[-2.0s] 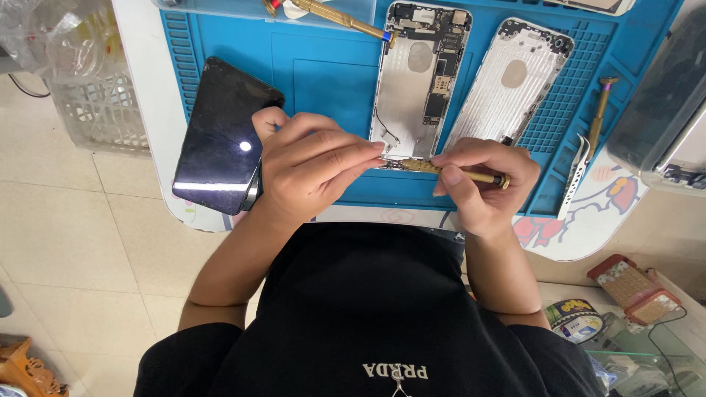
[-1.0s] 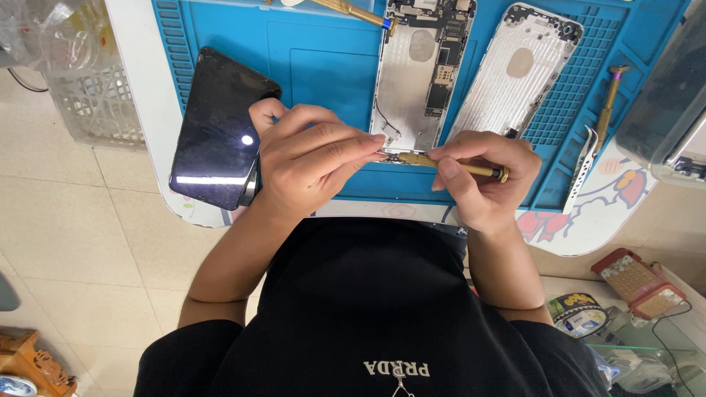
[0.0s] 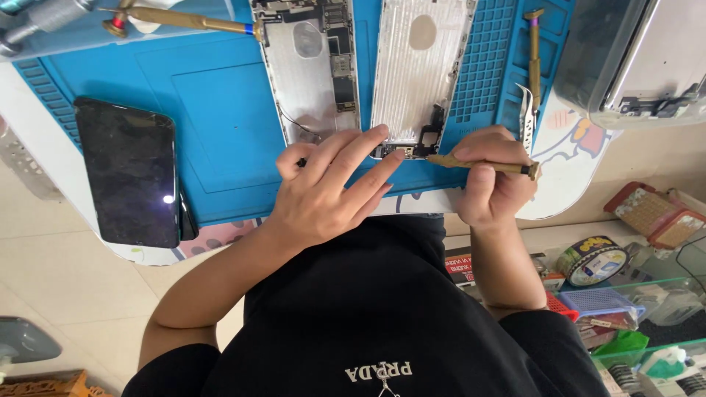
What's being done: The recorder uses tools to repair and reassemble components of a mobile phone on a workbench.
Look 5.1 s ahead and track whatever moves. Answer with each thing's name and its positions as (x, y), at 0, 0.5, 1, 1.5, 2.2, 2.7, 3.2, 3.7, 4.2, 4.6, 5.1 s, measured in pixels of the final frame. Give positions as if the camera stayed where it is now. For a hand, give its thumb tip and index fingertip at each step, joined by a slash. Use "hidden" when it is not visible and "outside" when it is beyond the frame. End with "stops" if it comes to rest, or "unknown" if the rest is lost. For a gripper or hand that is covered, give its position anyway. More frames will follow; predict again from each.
brass precision screwdriver with black band: (477, 164) (471, 173) (467, 179) (493, 167) (473, 172) (470, 172) (469, 172) (469, 171) (460, 187) stops
left hand: (385, 184)/(397, 150) (389, 182)/(399, 145) (383, 176)/(398, 142) (382, 172)/(401, 141) (383, 169)/(399, 137) (382, 171)/(399, 139) (383, 171)/(397, 140) (382, 170)/(395, 142) (382, 172)/(398, 140) (383, 172)/(396, 143) (385, 179)/(402, 145)
right hand: (477, 165)/(471, 152) (461, 168)/(461, 157) (455, 176)/(457, 163) (454, 165)/(476, 152) (442, 158)/(448, 152) (439, 159)/(448, 153) (437, 156)/(445, 151) (440, 156)/(447, 151) (436, 166)/(441, 158) stops

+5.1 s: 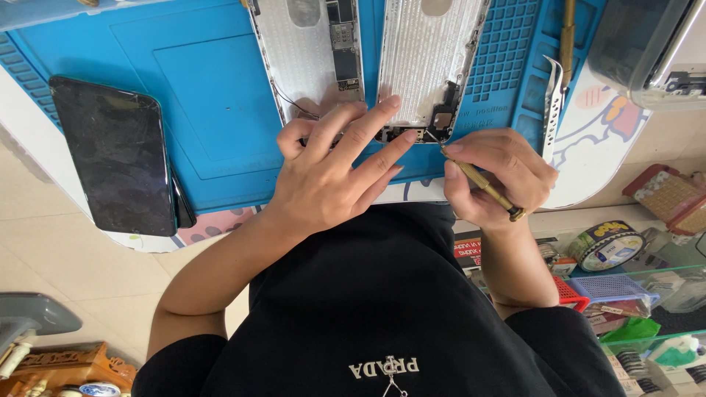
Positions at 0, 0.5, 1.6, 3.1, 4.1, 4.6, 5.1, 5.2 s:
brass precision screwdriver with black band: (478, 179) (464, 195) (462, 198) (471, 191) (495, 171) (493, 170) (486, 172) (486, 172)
left hand: (393, 168)/(412, 131) (402, 187)/(393, 149) (393, 174)/(392, 161) (391, 171)/(398, 163) (396, 167)/(402, 132) (394, 157)/(402, 129) (397, 160)/(403, 131) (394, 163)/(403, 130)
right hand: (452, 154)/(461, 147) (431, 175)/(438, 167) (427, 182)/(431, 173) (435, 179)/(439, 170) (449, 152)/(455, 142) (448, 148)/(455, 139) (440, 147)/(447, 142) (438, 148)/(447, 143)

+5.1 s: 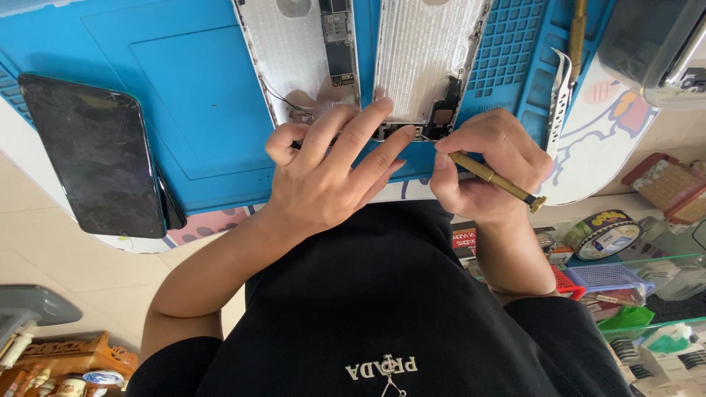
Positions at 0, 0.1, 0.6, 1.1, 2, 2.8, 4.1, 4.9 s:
brass precision screwdriver with black band: (487, 173) (487, 173) (486, 174) (482, 164) (471, 170) (454, 201) (457, 198) (325, 184)
left hand: (393, 159)/(400, 129) (390, 162)/(399, 128) (385, 161)/(400, 129) (388, 155)/(395, 130) (379, 164)/(394, 136) (377, 167)/(393, 140) (378, 171)/(384, 144) (144, 157)/(119, 129)
right hand: (438, 147)/(446, 142) (436, 148)/(446, 142) (436, 147)/(445, 141) (434, 149)/(441, 137) (439, 155)/(475, 153) (413, 193)/(442, 172) (424, 183)/(450, 193) (316, 180)/(308, 167)

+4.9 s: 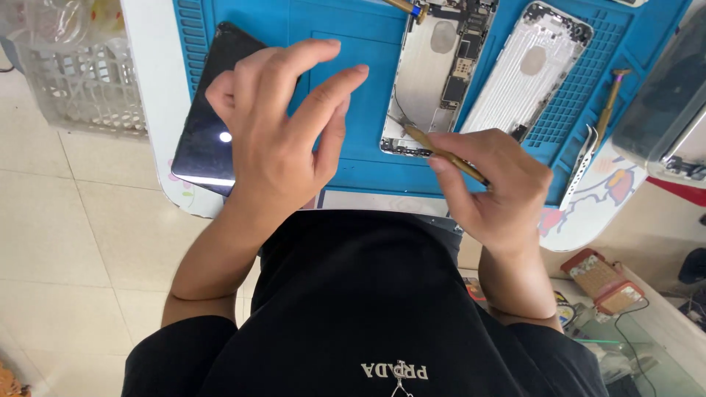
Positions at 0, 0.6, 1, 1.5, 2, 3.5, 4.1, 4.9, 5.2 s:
brass precision screwdriver with black band: (447, 156) (409, 140) (464, 151) (464, 149) (463, 148) (462, 145) (561, 166) (547, 177) (536, 174)
left hand: (345, 98)/(361, 71) (309, 100)/(336, 65) (399, 140)/(391, 107) (394, 123)/(384, 112) (394, 122)/(383, 115) (399, 135)/(384, 105) (436, 185)/(453, 164) (468, 192)/(492, 164) (467, 189)/(490, 162)
right hand: (436, 153)/(443, 139) (393, 135)/(395, 121) (454, 140)/(460, 136) (452, 138)/(459, 131) (451, 138)/(457, 133) (452, 135)/(456, 129) (542, 160)/(555, 156) (523, 164)/(520, 160) (507, 161)/(513, 158)

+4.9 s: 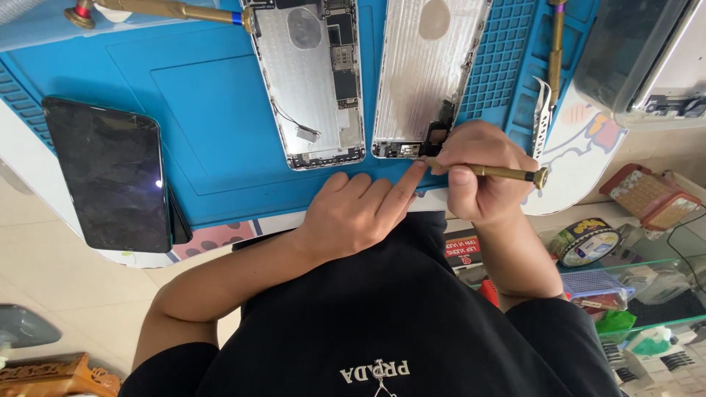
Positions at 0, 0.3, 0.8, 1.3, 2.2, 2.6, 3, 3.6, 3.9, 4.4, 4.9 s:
brass precision screwdriver with black band: (483, 171) (472, 167) (471, 166) (468, 169) (466, 169) (485, 161) (483, 167) (480, 166) (479, 165) (477, 163) (476, 179)
left hand: (408, 193)/(422, 161) (406, 190)/(419, 159) (402, 189)/(419, 158) (404, 187)/(419, 158) (403, 188)/(418, 159) (386, 184)/(389, 164) (401, 181)/(398, 152) (399, 176)/(397, 159) (397, 178)/(397, 161) (401, 180)/(396, 153) (402, 199)/(415, 178)
right hand: (451, 161)/(451, 152) (434, 159)/(444, 149) (430, 155)/(441, 148) (420, 162)/(439, 145) (413, 171)/(436, 145) (450, 169)/(458, 145) (457, 182)/(453, 156) (452, 180)/(449, 156) (448, 180)/(448, 155) (445, 175)/(446, 151) (433, 179)/(443, 156)

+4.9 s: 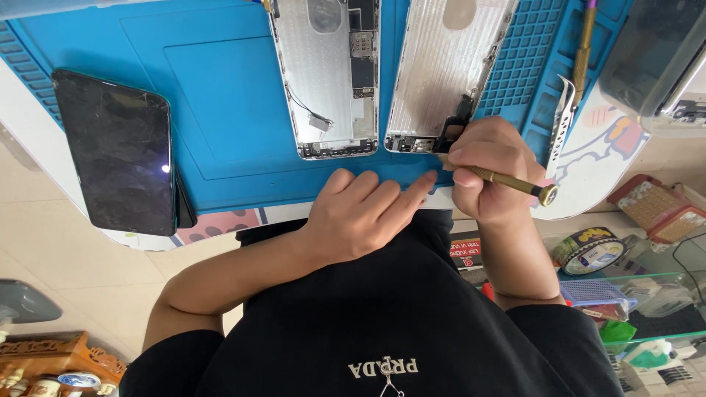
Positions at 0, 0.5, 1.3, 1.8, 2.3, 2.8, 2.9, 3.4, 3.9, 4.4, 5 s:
brass precision screwdriver with black band: (495, 176) (485, 180) (470, 186) (467, 183) (466, 194) (463, 205) (463, 205) (458, 201) (458, 199) (450, 199) (544, 134)
left hand: (415, 194)/(431, 173) (417, 189)/(428, 158) (416, 187)/(424, 160) (415, 192)/(421, 165) (415, 202)/(427, 165) (414, 206)/(422, 172) (413, 204)/(420, 171) (412, 205)/(419, 169) (413, 204)/(421, 167) (412, 201)/(416, 168) (337, 166)/(340, 131)
right hand: (451, 174)/(462, 151) (433, 175)/(450, 150) (415, 180)/(442, 156) (419, 172)/(506, 181) (445, 207)/(467, 190) (432, 210)/(448, 197) (428, 216)/(440, 190) (430, 203)/(456, 197) (435, 204)/(470, 197) (422, 198)/(449, 193) (537, 166)/(527, 146)

